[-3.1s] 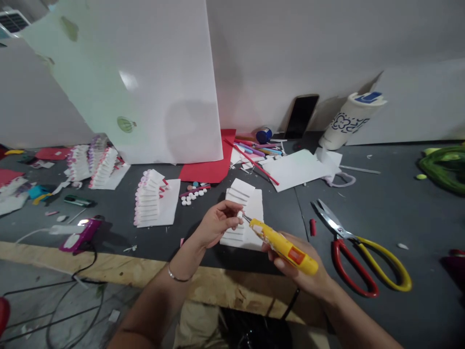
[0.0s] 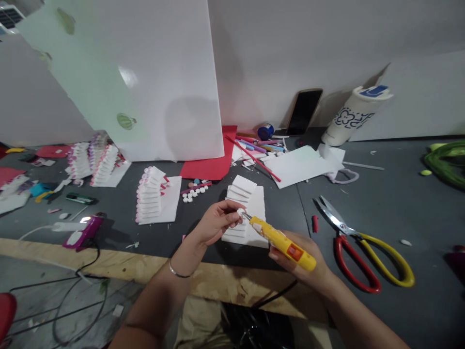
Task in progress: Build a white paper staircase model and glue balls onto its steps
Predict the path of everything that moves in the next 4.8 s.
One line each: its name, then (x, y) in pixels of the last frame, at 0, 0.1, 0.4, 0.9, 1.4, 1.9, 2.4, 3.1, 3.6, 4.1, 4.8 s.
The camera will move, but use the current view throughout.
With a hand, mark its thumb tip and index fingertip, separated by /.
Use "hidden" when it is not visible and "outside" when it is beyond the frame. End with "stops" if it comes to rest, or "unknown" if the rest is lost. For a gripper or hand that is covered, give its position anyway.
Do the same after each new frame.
yellow hot glue gun: hidden (281, 243) (281, 243) (280, 244) (279, 241) (278, 238) (265, 233) stops
small white ball: (240, 212) (241, 212) (241, 211) (240, 210) (241, 214) (232, 202) (225, 218) (226, 226) (226, 226) (226, 225) (224, 229)
left hand: (244, 217)/(242, 211) (244, 216)/(242, 211) (243, 216)/(242, 211) (243, 215)/(242, 211) (245, 217)/(244, 212) (234, 204)/(233, 202) (225, 223)/(228, 219) (223, 229)/(226, 231) (223, 226)/(225, 230) (223, 226)/(227, 228) (218, 228)/(222, 229)

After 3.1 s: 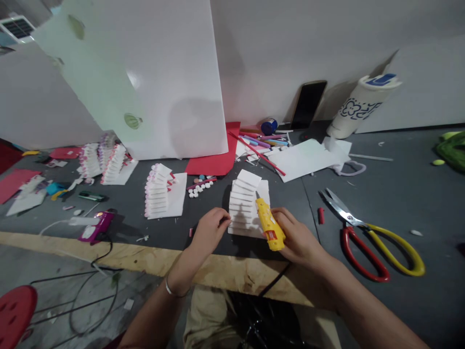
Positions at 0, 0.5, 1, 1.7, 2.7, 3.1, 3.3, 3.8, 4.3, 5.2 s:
yellow hot glue gun: (269, 223) (268, 224) (268, 225) (268, 224) (268, 224) (268, 224) (268, 224) (268, 223) (267, 223) (290, 225)
right hand: (269, 236)/(264, 224) (267, 234)/(265, 226) (268, 235)/(264, 227) (270, 237)/(265, 227) (270, 236)/(265, 226) (270, 236)/(265, 226) (270, 237)/(265, 226) (270, 236)/(265, 225) (270, 236)/(265, 226) (292, 236)/(293, 223)

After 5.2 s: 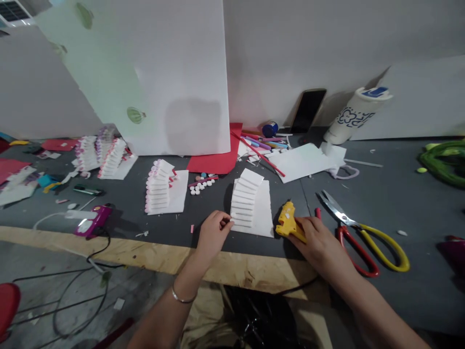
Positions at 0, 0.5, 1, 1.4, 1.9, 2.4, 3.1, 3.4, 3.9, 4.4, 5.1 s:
right hand: (291, 233)/(292, 221) (238, 215)/(235, 215) (234, 218)/(235, 219) (234, 218)/(234, 218) (256, 232)/(247, 228) (257, 235)/(246, 230) (256, 236)/(246, 230) (257, 235)/(247, 231) (255, 235)/(247, 231) (255, 235)/(247, 231) (253, 234)/(242, 226)

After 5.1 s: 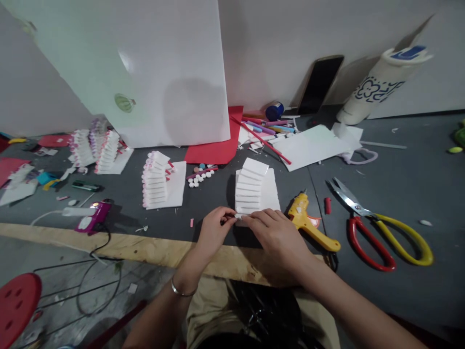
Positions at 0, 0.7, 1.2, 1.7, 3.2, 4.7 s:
left hand: (233, 220)/(237, 218) (233, 220)/(235, 219) (234, 221)/(240, 220) (234, 221)/(240, 218) (232, 216)/(234, 218) (197, 188)/(194, 187)
right hand: (254, 227)/(242, 219) (251, 226)/(240, 218) (251, 224)/(240, 218) (252, 226)/(241, 219) (252, 226)/(241, 219) (263, 224)/(251, 223)

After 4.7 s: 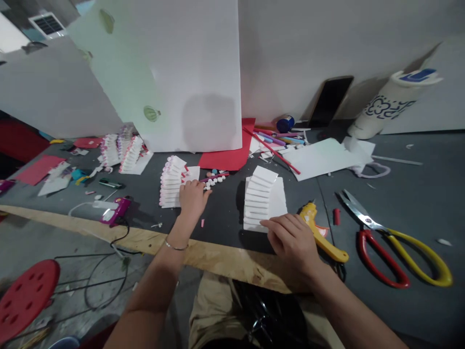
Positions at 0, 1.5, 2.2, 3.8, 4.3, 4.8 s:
yellow hot glue gun: (313, 225) (325, 233) (295, 264) (297, 262) (299, 223) (309, 189)
white paper staircase model: (262, 200) (262, 200) (262, 200) (262, 200) (260, 197) (263, 189)
small white ball: hidden (251, 227) (251, 231) (252, 228) (247, 223) (244, 189)
left hand: (209, 190)/(207, 190) (251, 231)/(253, 224) (255, 235)/(253, 229) (253, 228)/(254, 225) (247, 225)/(249, 222) (247, 191)/(244, 192)
right hand: (271, 227)/(260, 225) (318, 244)/(321, 233) (283, 273)/(293, 276) (282, 267)/(298, 270) (282, 234)/(287, 231) (292, 194)/(291, 199)

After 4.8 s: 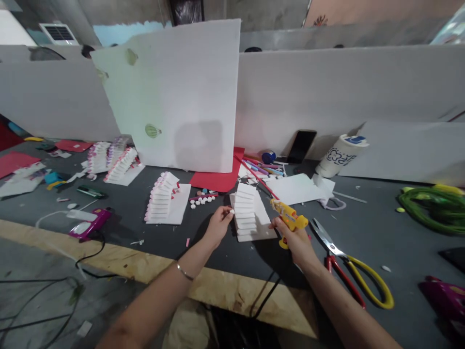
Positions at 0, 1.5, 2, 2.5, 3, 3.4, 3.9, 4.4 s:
yellow hot glue gun: (288, 216) (278, 219) (278, 219) (278, 219) (277, 220) (272, 222) stops
white paper staircase model: (250, 212) (250, 204) stops
small white ball: (232, 211) hidden (235, 221) stops
left hand: (235, 213)/(232, 213) (232, 226)/(236, 228) (233, 226)/(236, 228) (233, 226)/(235, 225) (231, 222)/(233, 222) (230, 221)/(234, 220) (232, 221)/(236, 221) (235, 219)/(234, 221)
right hand: (275, 219)/(273, 224) (265, 223)/(268, 221) (266, 223)/(268, 222) (265, 223)/(268, 223) (264, 224)/(269, 224) (261, 228)/(263, 224) stops

